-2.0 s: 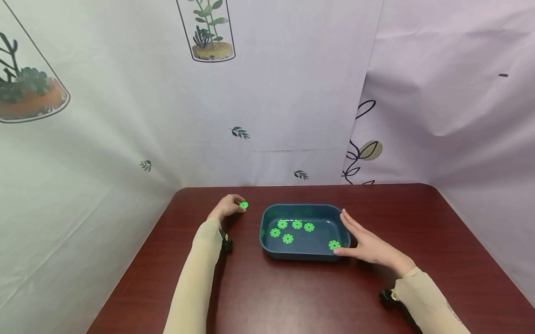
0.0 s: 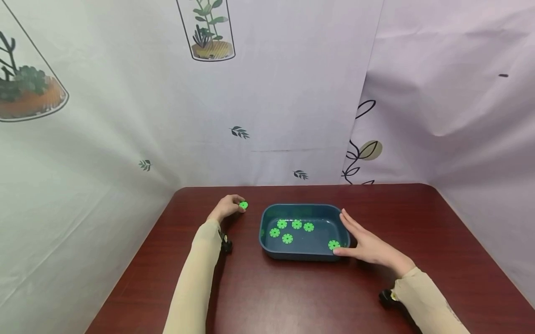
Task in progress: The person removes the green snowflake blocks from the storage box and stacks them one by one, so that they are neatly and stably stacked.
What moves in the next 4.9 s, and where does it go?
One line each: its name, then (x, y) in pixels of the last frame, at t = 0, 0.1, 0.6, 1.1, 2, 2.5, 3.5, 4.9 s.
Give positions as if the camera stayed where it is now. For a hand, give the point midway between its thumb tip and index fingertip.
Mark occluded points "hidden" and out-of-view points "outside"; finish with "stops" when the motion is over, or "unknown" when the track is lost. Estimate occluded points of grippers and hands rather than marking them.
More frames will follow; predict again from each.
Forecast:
left hand: (240, 207) (239, 206) (237, 208) (242, 200) (301, 197) (322, 215) (335, 244) (325, 249)

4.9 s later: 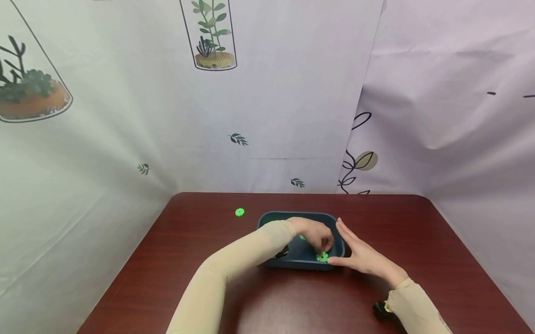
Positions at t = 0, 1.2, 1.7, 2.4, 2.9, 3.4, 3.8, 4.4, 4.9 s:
green snowflake block: (323, 257) (299, 217) (280, 196) (247, 194) (242, 203) (241, 208) stops
left hand: (321, 256) (296, 216) (276, 196) (241, 192) (235, 200) (234, 205) (233, 207) stops

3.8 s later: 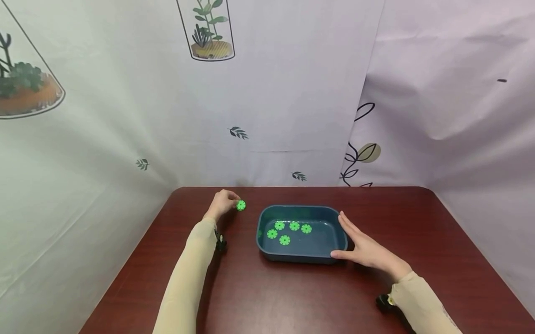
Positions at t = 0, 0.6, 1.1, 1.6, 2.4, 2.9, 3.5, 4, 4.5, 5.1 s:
left hand: (234, 202) (233, 203) (237, 204) (239, 208) (240, 208) (239, 208) (245, 197) (267, 192) (295, 196) (315, 215)

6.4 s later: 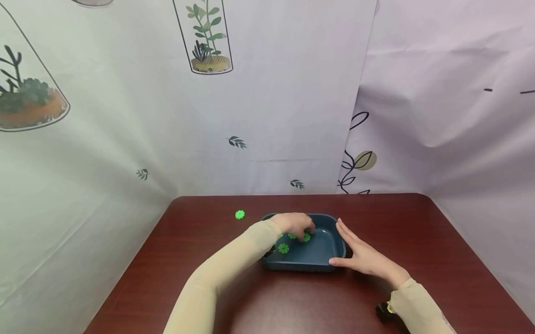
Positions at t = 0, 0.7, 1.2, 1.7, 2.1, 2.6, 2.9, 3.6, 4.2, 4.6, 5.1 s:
green snowflake block: (305, 237) (303, 240) (303, 242) (305, 242) (308, 238) (306, 230) (298, 219) (272, 199) (251, 195) (242, 200) (240, 208)
left hand: (306, 240) (300, 243) (301, 245) (303, 244) (305, 241) (305, 231) (298, 218) (268, 197) (246, 194) (236, 198) (232, 206)

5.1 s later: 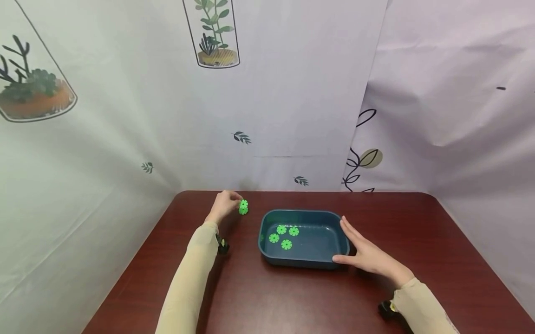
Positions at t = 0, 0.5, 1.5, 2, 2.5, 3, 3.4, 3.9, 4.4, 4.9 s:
left hand: (236, 202) (236, 206) (241, 208) (242, 212) (240, 211) (245, 207) (260, 204) (279, 206) (293, 219) (294, 230)

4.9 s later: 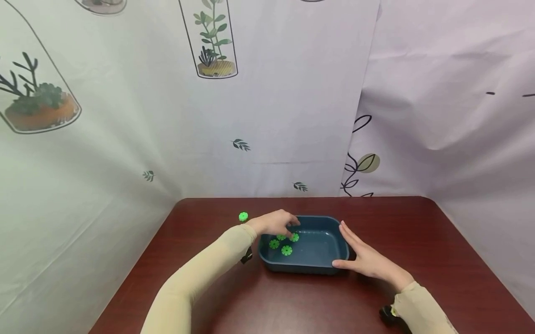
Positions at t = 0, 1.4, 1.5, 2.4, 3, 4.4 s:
green snowflake block: (294, 238) (295, 242) (296, 242) (300, 251) (303, 249) (301, 242)
left hand: (294, 234) (292, 247) (293, 248) (294, 253) (300, 255) (301, 241)

